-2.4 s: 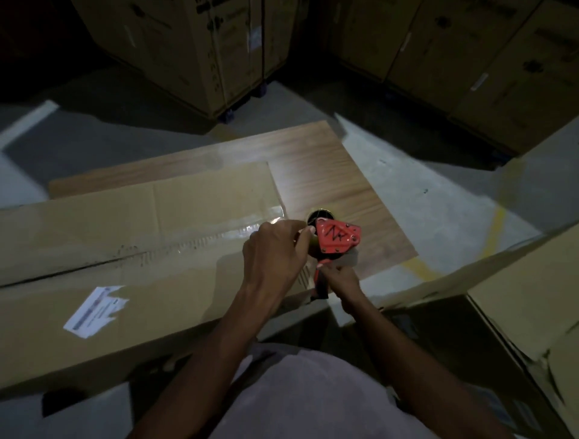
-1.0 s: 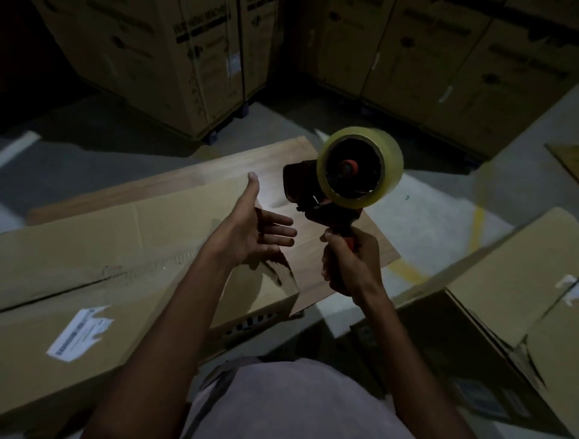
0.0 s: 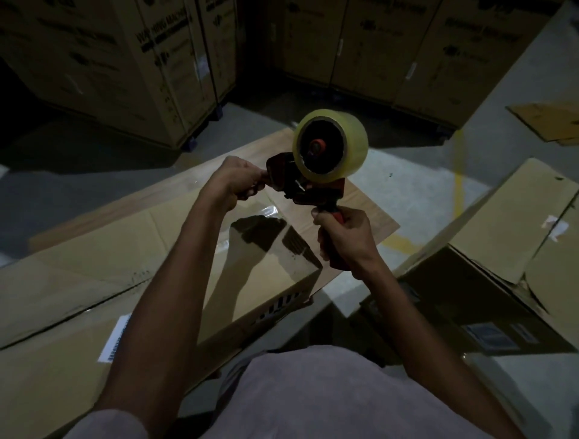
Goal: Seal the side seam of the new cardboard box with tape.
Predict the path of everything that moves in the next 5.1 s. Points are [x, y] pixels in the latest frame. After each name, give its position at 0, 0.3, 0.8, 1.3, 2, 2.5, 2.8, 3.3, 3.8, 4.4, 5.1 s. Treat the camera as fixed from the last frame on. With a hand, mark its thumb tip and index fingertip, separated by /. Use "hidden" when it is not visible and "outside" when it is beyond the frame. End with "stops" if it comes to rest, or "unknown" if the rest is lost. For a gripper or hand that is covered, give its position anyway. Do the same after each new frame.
red tape dispenser with clear tape roll: [320, 170] [311, 165] [310, 170] [298, 177] [297, 181] [297, 181] [293, 178] [308, 202] [309, 201] [324, 223] [325, 225]
left hand: [267, 178]/[269, 185] [263, 169]/[264, 176] [255, 160]/[249, 165] [256, 167]/[250, 170] [257, 166]/[249, 170] [252, 172]/[250, 170] [254, 171]/[252, 171] [257, 175]/[253, 172] [260, 189]/[255, 192] [265, 192]/[261, 193] [274, 211]/[268, 215]
right hand: [315, 212]/[318, 228] [307, 202]/[312, 220] [304, 204]/[307, 219] [293, 208]/[294, 225] [296, 211]/[296, 229] [295, 211]/[299, 231] [298, 210]/[309, 228] [308, 234]/[314, 249] [309, 236]/[312, 252] [322, 260]/[330, 277] [324, 262]/[328, 278]

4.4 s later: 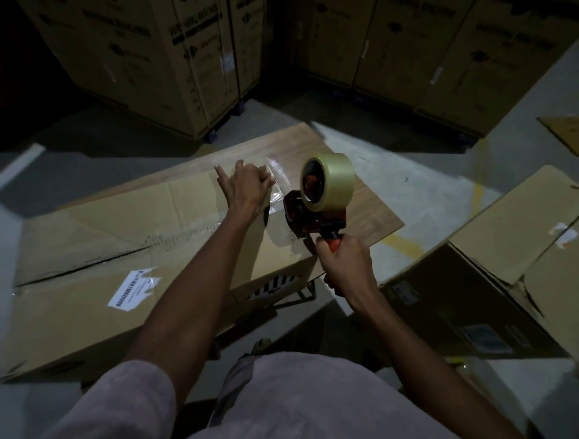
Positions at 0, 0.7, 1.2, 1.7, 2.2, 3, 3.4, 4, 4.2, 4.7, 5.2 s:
red tape dispenser with clear tape roll: [322, 205] [323, 206] [338, 221] [339, 227] [344, 232] [350, 254] [351, 257] [355, 273] [352, 277] [337, 272] [335, 272]
left hand: [271, 175]/[268, 177] [278, 193]/[272, 197] [286, 196]/[279, 198] [292, 210]/[289, 202] [295, 208]/[287, 203] [300, 234]/[298, 230] [299, 231]/[292, 226] [306, 233]/[296, 228] [305, 232]/[295, 226] [301, 235]/[294, 230] [300, 236]/[294, 229]
right hand: [317, 239]/[324, 257] [319, 242]/[322, 257] [331, 258]/[336, 270] [332, 262]/[337, 273] [339, 269]/[344, 284] [340, 295]/[342, 314] [347, 300]/[348, 318] [357, 323]/[365, 330] [357, 324]/[365, 332] [344, 319]/[350, 317] [345, 320]/[350, 324]

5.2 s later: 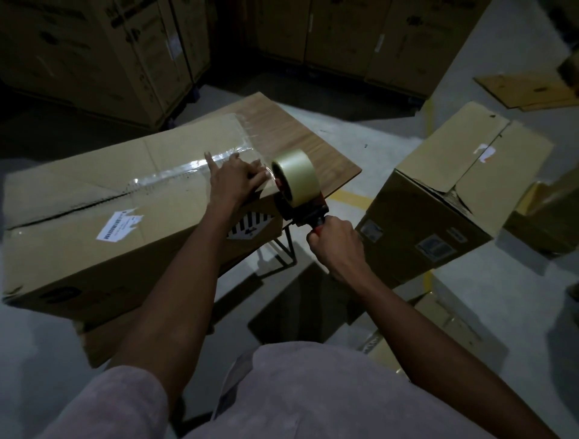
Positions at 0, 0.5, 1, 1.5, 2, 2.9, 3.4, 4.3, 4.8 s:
red tape dispenser with clear tape roll: [299, 194] [299, 196] [309, 201] [294, 196] [305, 200] [299, 199] [334, 175] [307, 136] [289, 139]
left hand: [266, 172]/[261, 170] [267, 170]/[261, 172] [265, 170]/[262, 175] [266, 169]/[263, 172] [268, 169]/[262, 170] [260, 170]/[259, 175] [286, 181]/[261, 171] [287, 193]/[255, 169] [286, 182]/[255, 171]
right hand: [314, 232]/[318, 234] [316, 232]/[321, 232] [323, 237]/[329, 241] [319, 227]/[326, 228] [317, 229]/[323, 230] [322, 225]/[326, 225] [336, 217]/[342, 224] [309, 179]/[317, 185] [287, 185]/[301, 181]

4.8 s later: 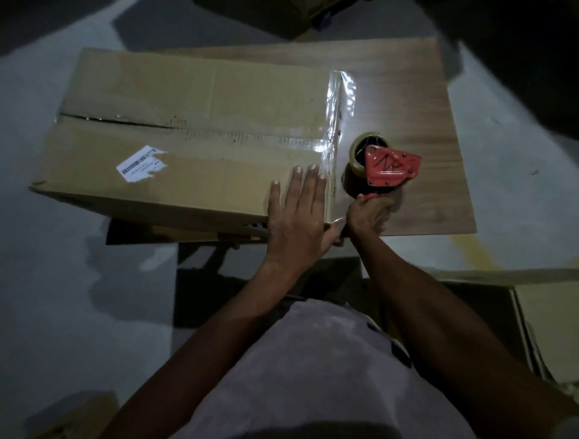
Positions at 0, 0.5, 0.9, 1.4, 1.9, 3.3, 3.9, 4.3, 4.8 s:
red tape dispenser with clear tape roll: [382, 167] [376, 171] [348, 162] stops
left hand: [336, 219]/[314, 177] [313, 223]/[318, 170] [330, 209]/[322, 180] [305, 111]/[299, 83] [308, 114]/[302, 84] [307, 110]/[302, 81] stops
right hand: [361, 196]/[383, 201] [350, 208]/[363, 206] [366, 198]/[350, 201] [326, 201]/[358, 198] [331, 121]/[393, 103] [364, 56]/[355, 63] [321, 65]/[336, 74] [330, 65]/[337, 68] [340, 88]/[339, 101]

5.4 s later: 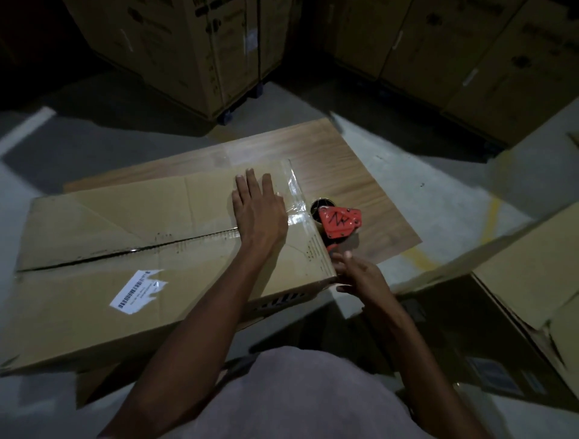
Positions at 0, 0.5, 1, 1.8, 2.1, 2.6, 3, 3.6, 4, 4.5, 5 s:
long cardboard box with torn white label: [167, 249] [167, 249] [167, 249] [167, 249] [167, 249] [167, 249] [167, 249] [167, 249] [167, 249] [167, 249] [181, 254]
left hand: [276, 194]/[263, 173] [276, 195]/[263, 175] [275, 196]/[263, 176] [275, 195]/[263, 175] [276, 194]/[262, 173] [277, 196]/[263, 176] [276, 196]/[262, 175] [272, 189]/[255, 169] [272, 191]/[257, 169] [268, 193]/[260, 177] [189, 252]/[184, 229]
right hand: [345, 251]/[330, 254] [336, 281]/[338, 266] [341, 267]/[332, 262] [331, 265]/[324, 264] [331, 259]/[319, 261] [320, 263]/[326, 271] [306, 216]/[312, 228] [278, 153]/[288, 148] [313, 223]/[307, 221] [332, 260]/[353, 253] [230, 283]/[268, 283]

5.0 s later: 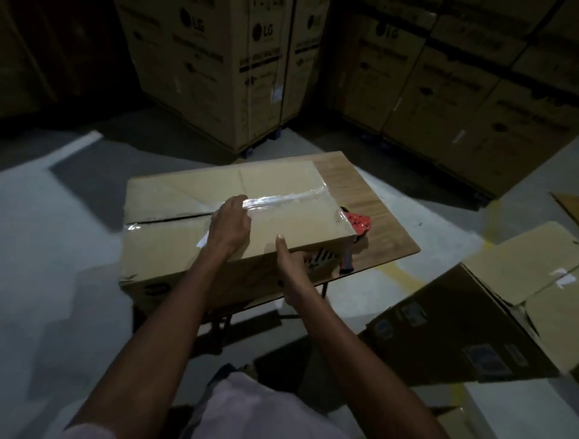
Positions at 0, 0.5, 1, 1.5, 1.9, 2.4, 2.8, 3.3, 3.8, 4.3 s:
long cardboard box with torn white label: [235, 222] [230, 205] [213, 199] [230, 207] [232, 211] [236, 210] [231, 206] [213, 199] [209, 208] [228, 232]
left hand: [248, 213]/[245, 198] [190, 201]/[172, 181] [170, 202]/[157, 184] [213, 248]/[195, 231] [224, 267]/[205, 250] [269, 273]/[238, 260] [286, 274]/[269, 259] [278, 251]/[278, 246] [300, 232]/[294, 208] [306, 217]/[296, 202]
right hand: [278, 236]/[300, 250] [265, 224]/[292, 228] [211, 233]/[269, 228] [272, 220]/[282, 212] [271, 274]/[294, 251] [289, 250]/[319, 249] [300, 233]/[307, 223] [302, 240]/[296, 240] [311, 232]/[306, 223] [324, 203]/[318, 209]

